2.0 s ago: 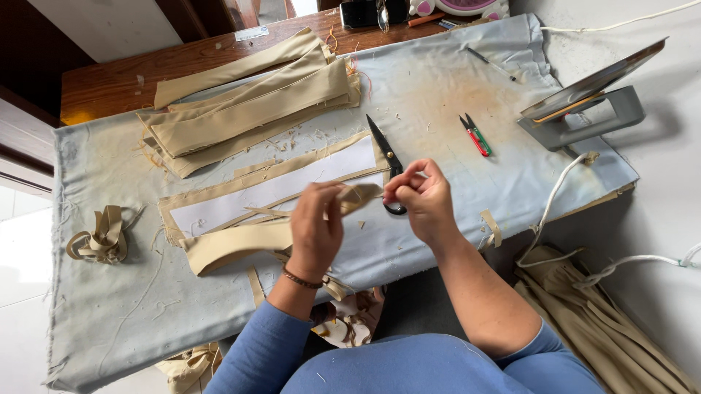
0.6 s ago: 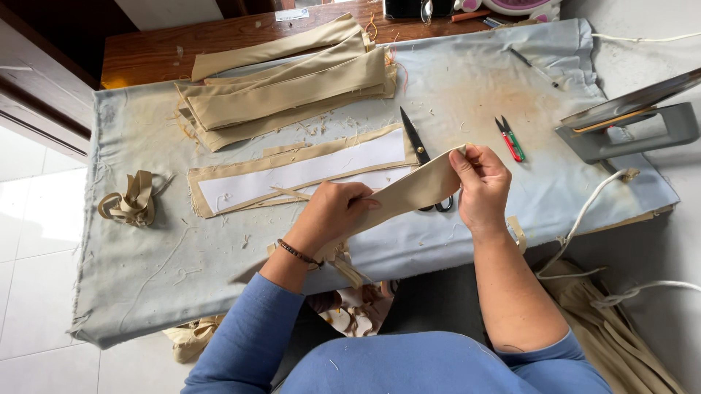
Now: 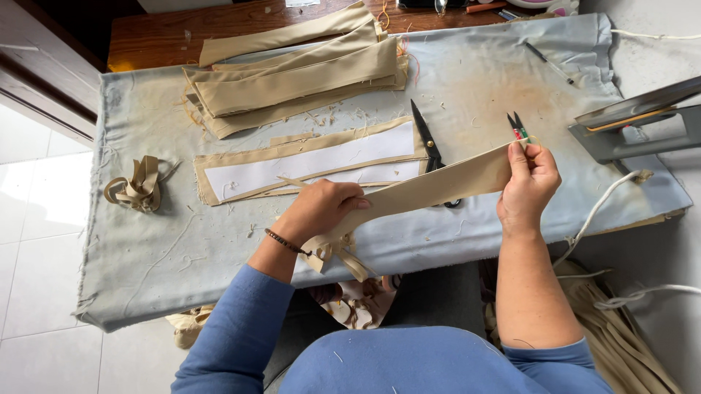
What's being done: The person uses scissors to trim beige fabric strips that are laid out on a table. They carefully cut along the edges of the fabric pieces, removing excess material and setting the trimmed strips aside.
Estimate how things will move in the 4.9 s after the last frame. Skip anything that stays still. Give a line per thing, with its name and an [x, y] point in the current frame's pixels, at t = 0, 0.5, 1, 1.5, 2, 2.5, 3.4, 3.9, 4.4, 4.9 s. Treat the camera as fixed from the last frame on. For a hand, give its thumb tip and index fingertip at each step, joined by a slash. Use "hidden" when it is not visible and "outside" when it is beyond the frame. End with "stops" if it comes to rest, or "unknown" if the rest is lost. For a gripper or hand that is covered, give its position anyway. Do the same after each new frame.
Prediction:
plain beige fabric strip: [414, 194] [414, 185] [396, 185] [327, 131] [278, 62] [291, 68] [294, 78] stops
large black scissors: [432, 148] [432, 148] [432, 148] [432, 148] [432, 148] [432, 148] [432, 148] [437, 155] [471, 160] [482, 158]
bunch of beige fabric scraps: [337, 250] [337, 250] [337, 250] [337, 250] [337, 250] [337, 250] [327, 298] hidden hidden hidden
left hand: [364, 204]/[358, 202] [326, 180]/[312, 186] [276, 167]/[289, 171] [215, 129]/[220, 142] [244, 78]/[220, 44] [271, 100]/[252, 75] [370, 153]/[369, 135] [377, 138]/[371, 137] [378, 133]/[380, 132] [393, 130]/[386, 123]
right hand: [517, 143]/[519, 153] [545, 156]/[544, 165] [527, 158]/[529, 162] [439, 93]/[443, 97] [350, 57]/[350, 28] [366, 79]/[368, 57] [348, 306]/[336, 301] [432, 193]/[447, 178] [470, 187]/[474, 187] [464, 197]/[476, 189]

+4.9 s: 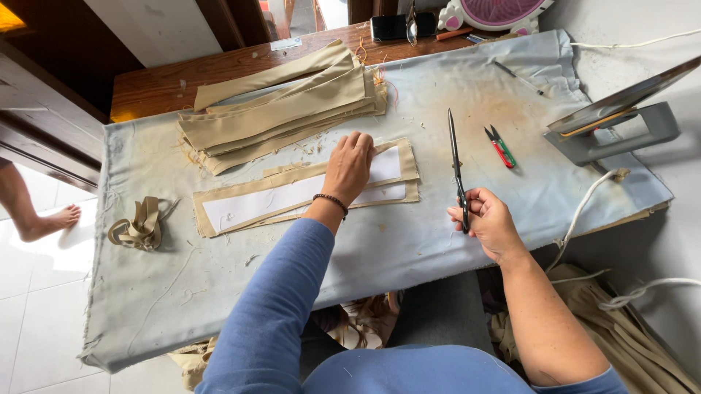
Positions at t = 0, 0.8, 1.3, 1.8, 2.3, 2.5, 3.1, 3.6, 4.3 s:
large black scissors: [458, 171] [463, 162] [424, 149] [395, 239] stops
beige strip with white interfacing: [303, 193] [305, 196] [299, 210] [323, 202] [326, 206] [325, 207] [322, 207] [329, 210] [333, 214]
left hand: [376, 152]/[368, 146] [382, 164]/[369, 139] [372, 204]/[366, 193] [341, 194]/[334, 185] [342, 193]/[336, 184] [345, 194]/[339, 183] [337, 194]/[331, 184] [346, 200]/[340, 190] [343, 184]/[343, 181]
right hand: [449, 209]/[460, 200] [434, 206]/[453, 198] [392, 200]/[410, 193] [404, 283]/[410, 280] [400, 274]/[413, 279] stops

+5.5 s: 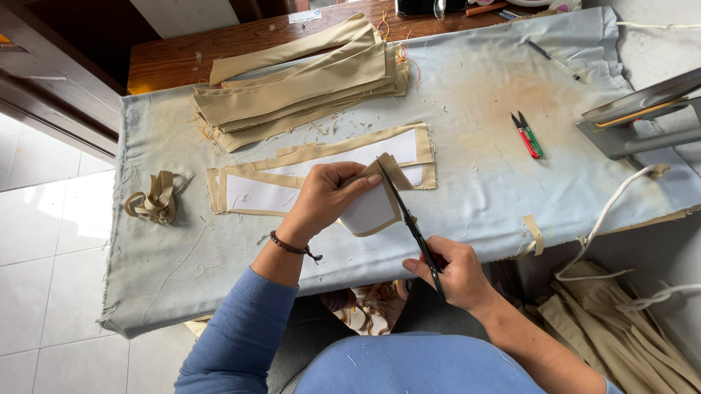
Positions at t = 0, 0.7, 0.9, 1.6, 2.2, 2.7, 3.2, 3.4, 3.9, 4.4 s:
large black scissors: [411, 222] [460, 175] [476, 176] [406, 252] [406, 235] [409, 233] [405, 234] [404, 234] [401, 234] [399, 236]
beige strip with white interfacing: [361, 208] [321, 202] [334, 202] [314, 177] [307, 184] [308, 185] [313, 187] [314, 190] [318, 194] [319, 198]
left hand: [378, 179]/[378, 179] [408, 202]/[400, 194] [416, 231]/[403, 247] [326, 176]/[317, 163] [344, 193]/[325, 176] [346, 191]/[326, 179] [359, 201]/[333, 187] [359, 205]/[334, 192] [369, 210]/[344, 197] [375, 218]/[351, 205]
right hand: [406, 259]/[425, 266] [402, 224]/[422, 219] [419, 202]/[436, 202] [417, 297]/[417, 298] [419, 277]/[430, 277] [419, 271]/[435, 270] [414, 273]/[432, 272] [413, 272]/[430, 272] [410, 275]/[426, 276] [404, 277]/[421, 277]

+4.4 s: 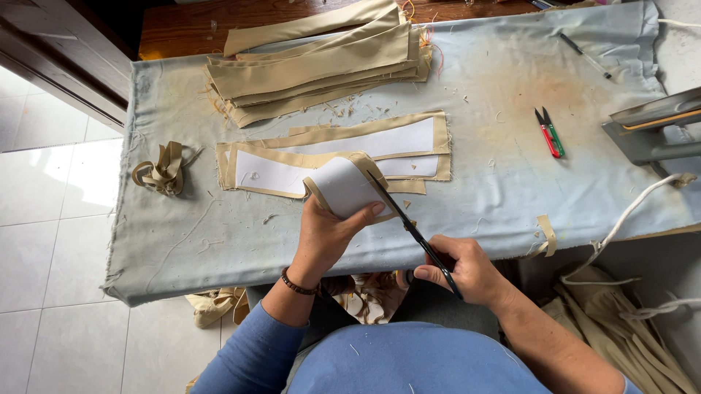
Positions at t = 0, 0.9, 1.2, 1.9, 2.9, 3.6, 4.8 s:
large black scissors: [411, 227] [406, 234] [404, 236] [402, 234] [399, 236] stops
beige strip with white interfacing: [334, 182] [319, 183] [318, 184] [329, 190] [320, 190] [328, 197] [327, 199]
left hand: [390, 206]/[365, 191] [363, 199]/[348, 190] [362, 202]/[347, 193] [374, 214]/[361, 205] [356, 207]/[344, 198] [366, 219]/[356, 207] [349, 206]/[337, 204]
right hand: [414, 268]/[430, 269] [407, 276]/[427, 273] [401, 274]/[420, 278] [395, 271]/[415, 276] stops

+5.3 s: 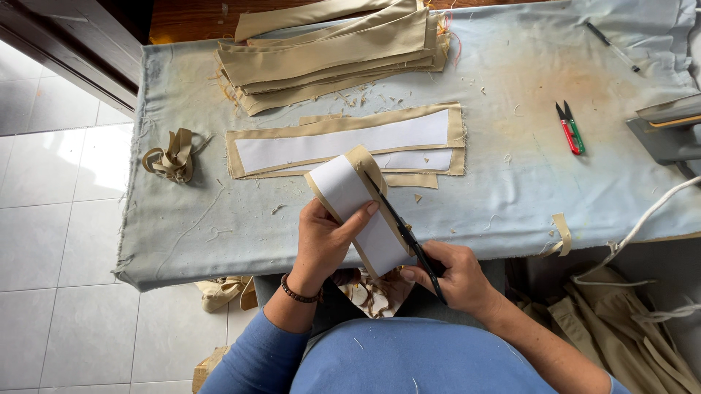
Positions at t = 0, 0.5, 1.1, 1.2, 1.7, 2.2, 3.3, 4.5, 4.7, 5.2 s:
beige strip with white interfacing: [348, 195] [353, 196] [352, 194] [352, 194] [350, 195] [355, 196] [362, 200] stops
left hand: [373, 207]/[361, 205] [386, 215]/[368, 205] [363, 187]/[347, 182] [363, 188]/[349, 184] [360, 188]/[346, 184] [364, 193]/[351, 190] [380, 205]/[366, 205] [360, 179]/[351, 180] [366, 183]/[354, 193] [366, 186]/[354, 192]
right hand: [402, 268]/[422, 272] [402, 268]/[422, 273] [404, 272]/[425, 269] [402, 273]/[425, 270] [398, 286]/[418, 271] [397, 275]/[413, 271] stops

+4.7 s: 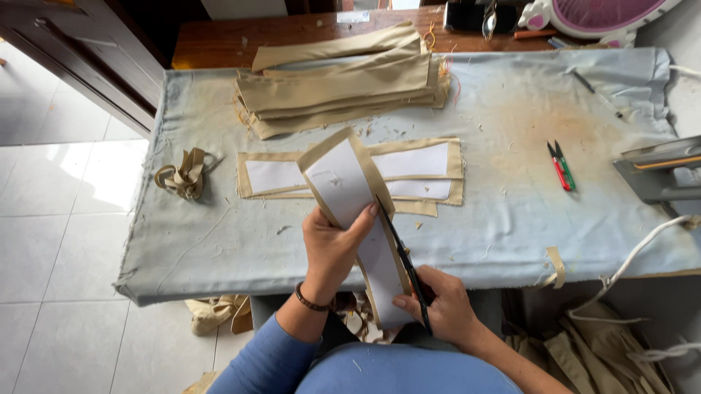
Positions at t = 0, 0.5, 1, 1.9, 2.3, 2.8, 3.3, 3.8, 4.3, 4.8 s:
large black scissors: [403, 253] [403, 254] [402, 250] [404, 247] [407, 244] [408, 245] [408, 243] [410, 240] [431, 238] [449, 232]
beige strip with white interfacing: [361, 221] [364, 224] [367, 225] [372, 227] [379, 235] [383, 242] [385, 247] [388, 252] [353, 240] [345, 240]
left hand: [373, 207]/[361, 216] [372, 209]/[361, 215] [378, 216]/[370, 227] [376, 193]/[368, 185] [383, 200]/[377, 200] [386, 207]/[377, 203] [390, 214]/[381, 212] [394, 217]/[385, 215] [387, 208]/[378, 207] [386, 213]/[382, 205]
right hand: [395, 297]/[420, 297] [397, 294]/[426, 300] [396, 290]/[426, 298] [397, 286]/[420, 294] [395, 286]/[429, 291] [394, 287]/[427, 292] [396, 284]/[422, 291] [399, 277]/[420, 289] [442, 286]/[447, 284] [472, 279]/[471, 257]

